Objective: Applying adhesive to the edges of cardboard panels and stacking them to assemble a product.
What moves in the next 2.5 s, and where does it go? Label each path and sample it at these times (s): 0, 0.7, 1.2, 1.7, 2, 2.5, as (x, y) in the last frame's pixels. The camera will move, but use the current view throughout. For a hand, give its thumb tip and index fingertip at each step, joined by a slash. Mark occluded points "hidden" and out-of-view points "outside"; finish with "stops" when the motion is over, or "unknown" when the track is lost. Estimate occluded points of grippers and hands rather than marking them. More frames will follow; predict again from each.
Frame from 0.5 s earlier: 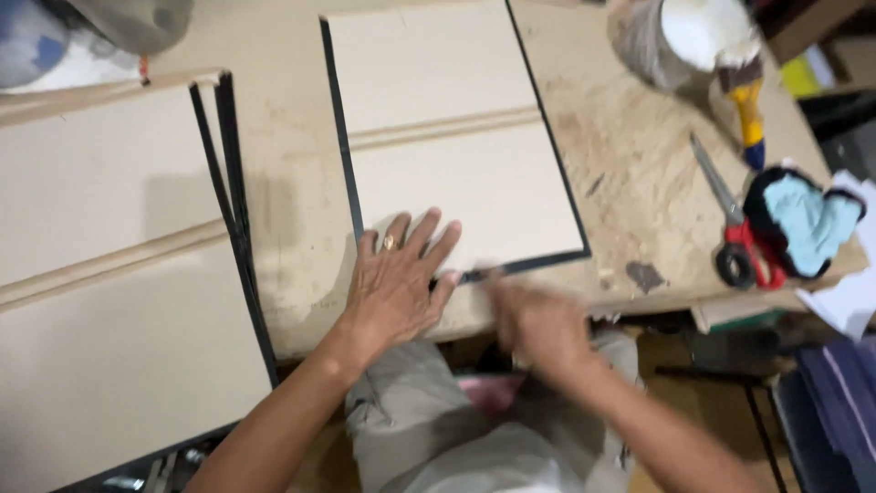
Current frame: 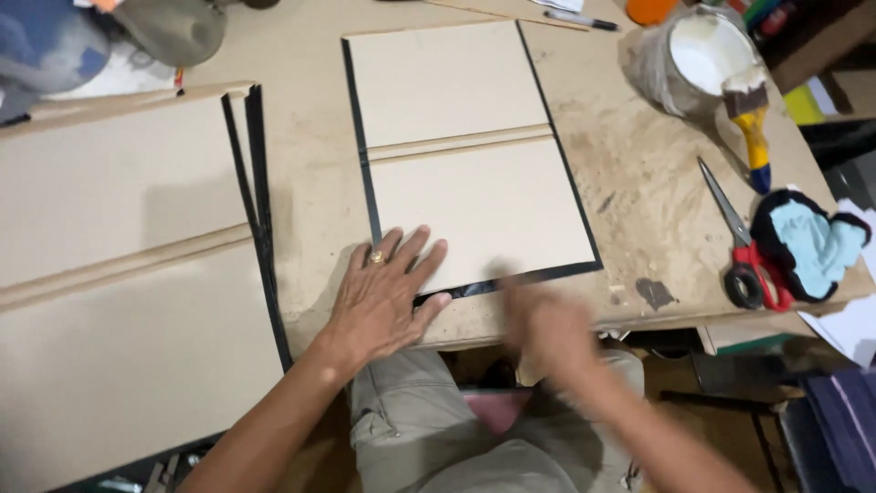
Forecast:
small flat creasing tool: (504, 274) (438, 303) (465, 276) (509, 257) (408, 295) (487, 263)
left hand: (441, 300)/(443, 252) (407, 301)/(416, 256) (392, 309)/(402, 258) (384, 312)/(390, 249) stops
right hand: (518, 303)/(506, 268) (460, 328)/(461, 315) (471, 308)/(463, 276) (508, 299)/(501, 260) (424, 319)/(416, 291) (499, 298)/(494, 263)

